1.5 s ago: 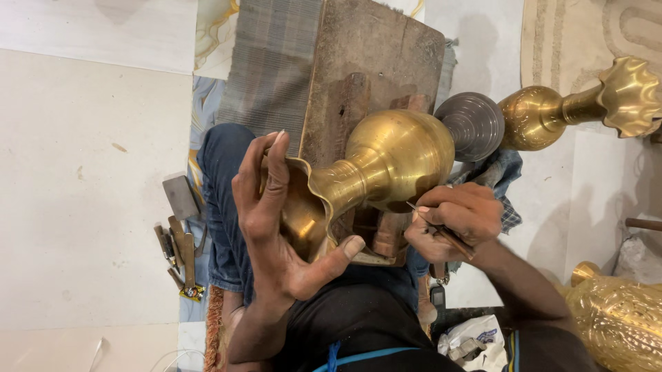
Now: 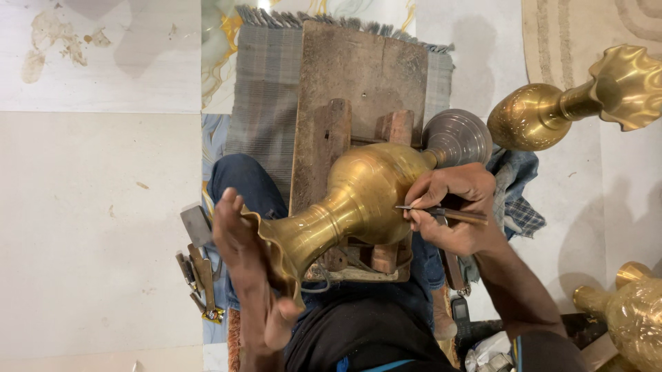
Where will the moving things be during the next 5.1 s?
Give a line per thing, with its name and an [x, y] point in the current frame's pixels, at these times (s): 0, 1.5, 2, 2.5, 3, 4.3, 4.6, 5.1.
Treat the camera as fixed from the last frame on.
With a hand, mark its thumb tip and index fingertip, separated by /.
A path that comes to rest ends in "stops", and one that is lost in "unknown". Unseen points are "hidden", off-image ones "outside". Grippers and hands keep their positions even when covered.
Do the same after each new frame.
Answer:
brass vase with dark grey base: [378, 192] [420, 150] [411, 150] [416, 143] [421, 129] [435, 98] [446, 93] [463, 90]
small engraving chisel: [447, 213] [482, 202] [467, 219] [454, 227] [455, 213] [501, 118] [514, 106] [533, 119]
left hand: [296, 306]/[236, 199] [364, 246]/[295, 168] [353, 244]/[285, 166] [362, 232]/[291, 155] [369, 211]/[297, 141] [405, 189]/[328, 107] [415, 183]/[354, 103] [429, 184]/[360, 102]
right hand: [415, 210]/[423, 212] [448, 180]/[459, 192] [441, 191]/[451, 205] [434, 196]/[446, 213] [432, 187]/[452, 200] [465, 133]/[474, 130] [484, 124]/[498, 118] [501, 128]/[516, 121]

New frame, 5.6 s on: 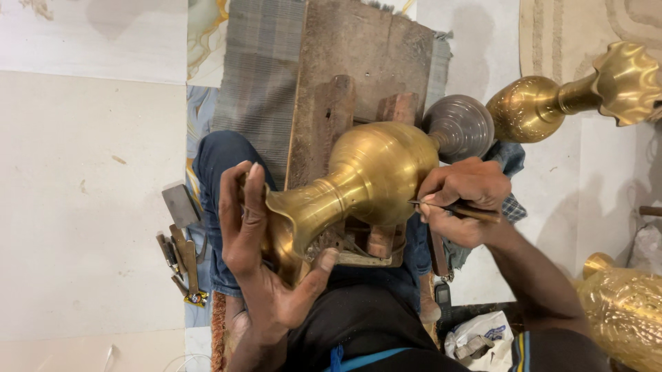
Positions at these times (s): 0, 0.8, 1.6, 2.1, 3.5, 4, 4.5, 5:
brass vase with dark grey base: [383, 173] [400, 152] [394, 152] [385, 154] [351, 178] [359, 160] [370, 148] [382, 145]
small engraving chisel: [458, 210] [450, 209] [425, 234] [409, 236] [431, 171] [437, 159] [454, 154] [466, 172]
left hand: [330, 256]/[263, 174] [333, 223]/[269, 170] [328, 218]/[285, 172] [320, 222]/[261, 166] [296, 299]/[226, 175] [329, 243]/[263, 151] [331, 235]/[267, 148] [332, 235]/[267, 146]
right hand: [426, 200]/[440, 207] [427, 183]/[433, 197] [407, 203]/[414, 221] [392, 208]/[403, 221] [398, 184]/[411, 184] [400, 172]/[422, 169] [420, 167]/[442, 157] [433, 171]/[447, 173]

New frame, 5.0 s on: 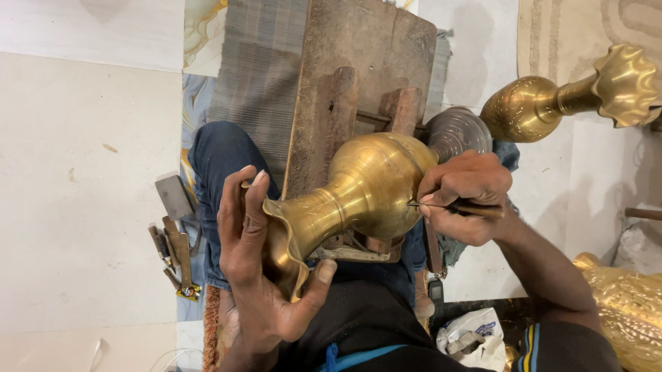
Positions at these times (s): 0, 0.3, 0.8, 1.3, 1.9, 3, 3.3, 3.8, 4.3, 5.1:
brass vase with dark grey base: [381, 183] [390, 182] [403, 176] [408, 173] [408, 169] [393, 163] [389, 163] [373, 161] [374, 159] [390, 160]
small engraving chisel: [461, 208] [460, 217] [454, 231] [447, 247] [426, 254] [470, 161] [469, 158] [450, 155] [453, 157] [469, 185]
left hand: [327, 269]/[265, 181] [326, 262]/[262, 177] [330, 259]/[259, 174] [333, 252]/[262, 181] [339, 244]/[259, 175] [310, 219]/[246, 143] [320, 247]/[245, 150] [329, 243]/[242, 154] [327, 243]/[238, 155] [328, 242]/[240, 159]
right hand: [429, 204]/[442, 206] [425, 204]/[442, 212] [427, 207]/[436, 219] [426, 214]/[431, 232] [407, 222]/[416, 235] [440, 155]/[445, 157] [434, 155]/[438, 155] [411, 158]/[426, 160] [413, 167]/[439, 158] [432, 182]/[452, 185]

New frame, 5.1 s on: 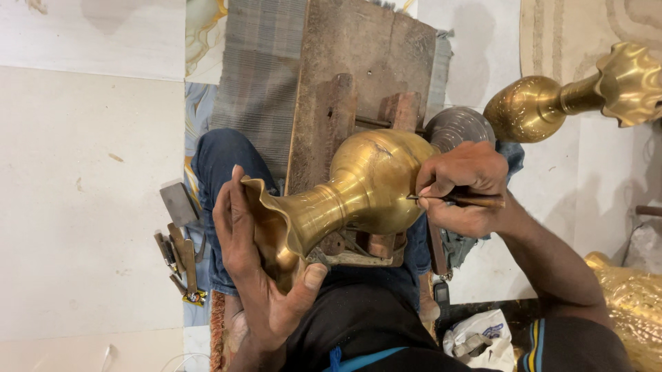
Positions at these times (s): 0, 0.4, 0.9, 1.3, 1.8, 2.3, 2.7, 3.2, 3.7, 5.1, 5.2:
brass vase with dark grey base: [381, 180] [388, 181] [397, 180] [401, 178] [406, 165] [410, 123] [416, 110] [424, 103] [430, 95] stops
small engraving chisel: [461, 199] [462, 216] [454, 239] [449, 218] [456, 193] hidden hidden hidden hidden hidden hidden
grey cord loop: hidden hidden hidden hidden [339, 210] [339, 210] [339, 210] [412, 305] [407, 229] [403, 175] [413, 176]
left hand: [321, 263]/[236, 181] [322, 268]/[238, 187] [325, 266]/[239, 184] [329, 261]/[240, 181] [389, 303]/[304, 258] [441, 264]/[378, 246] [441, 252]/[383, 233] [406, 260]/[379, 216] [390, 242]/[391, 220] [334, 184]/[313, 166] [376, 196]/[348, 162]
right hand: [425, 197]/[445, 199] [425, 201]/[446, 211] [423, 211]/[435, 224] [441, 210]/[444, 218] [466, 195]/[469, 202] [467, 167]/[467, 149] [403, 259]/[407, 248] [417, 289]/[425, 279] [404, 217]/[407, 206] [484, 166]/[474, 187] [485, 152]/[469, 180]

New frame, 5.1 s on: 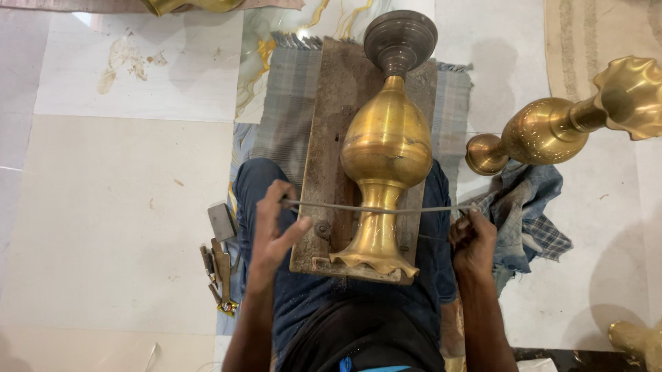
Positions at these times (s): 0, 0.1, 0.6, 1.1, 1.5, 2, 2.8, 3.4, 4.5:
brass vase with dark grey base: [387, 143] [387, 143] [383, 147] [380, 147] [385, 141] [396, 128] stops
small engraving chisel: hidden hidden hidden hidden [442, 255] [434, 227] [415, 163] [435, 191] [428, 205]
wooden mallet stick: [461, 269] [461, 269] [461, 269] [461, 269] [461, 269] [461, 269] [455, 239] [472, 228] [500, 247]
left hand: [310, 216]/[301, 201] [334, 227]/[318, 198] [393, 271]/[376, 268] [386, 269]/[372, 265] [387, 265]/[383, 251] [413, 266]/[443, 263] [409, 175]/[441, 154] [418, 185]/[448, 190] [414, 183]/[428, 194]
right hand: [474, 204]/[465, 224] [474, 190]/[461, 217] [431, 162]/[429, 152] [447, 151]/[435, 156] [452, 255]/[456, 231] [420, 268]/[411, 271] [450, 251]/[471, 232] [435, 259]/[454, 250] [424, 246]/[435, 247]

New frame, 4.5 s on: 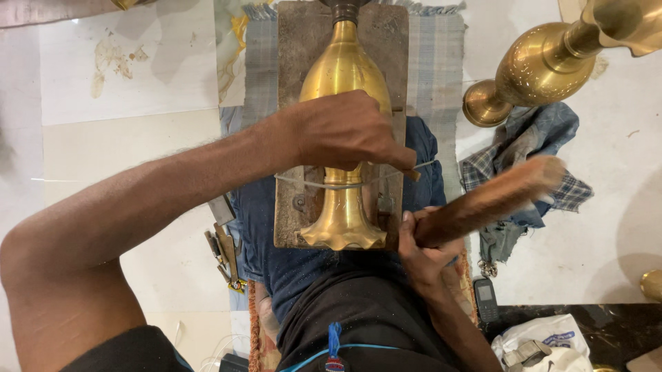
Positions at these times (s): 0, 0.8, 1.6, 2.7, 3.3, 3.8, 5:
small engraving chisel: [403, 167] [397, 166] [401, 163] hidden [391, 159] [396, 171] [391, 170]
wooden mallet stick: [486, 204] [476, 215] [461, 195] [401, 131] [439, 165] [461, 217] [458, 227]
left hand: [385, 145]/[404, 155] [397, 153]/[405, 163] [379, 144]/[411, 152] [324, 116]/[330, 103] [360, 147]/[396, 141] [381, 149]/[397, 158] [385, 151]/[403, 164]
right hand: [409, 211]/[418, 210] [404, 229]/[422, 221] [410, 219]/[426, 209] [390, 191]/[403, 176] [416, 208]/[428, 202] [425, 193]/[434, 194] [418, 191]/[422, 204]

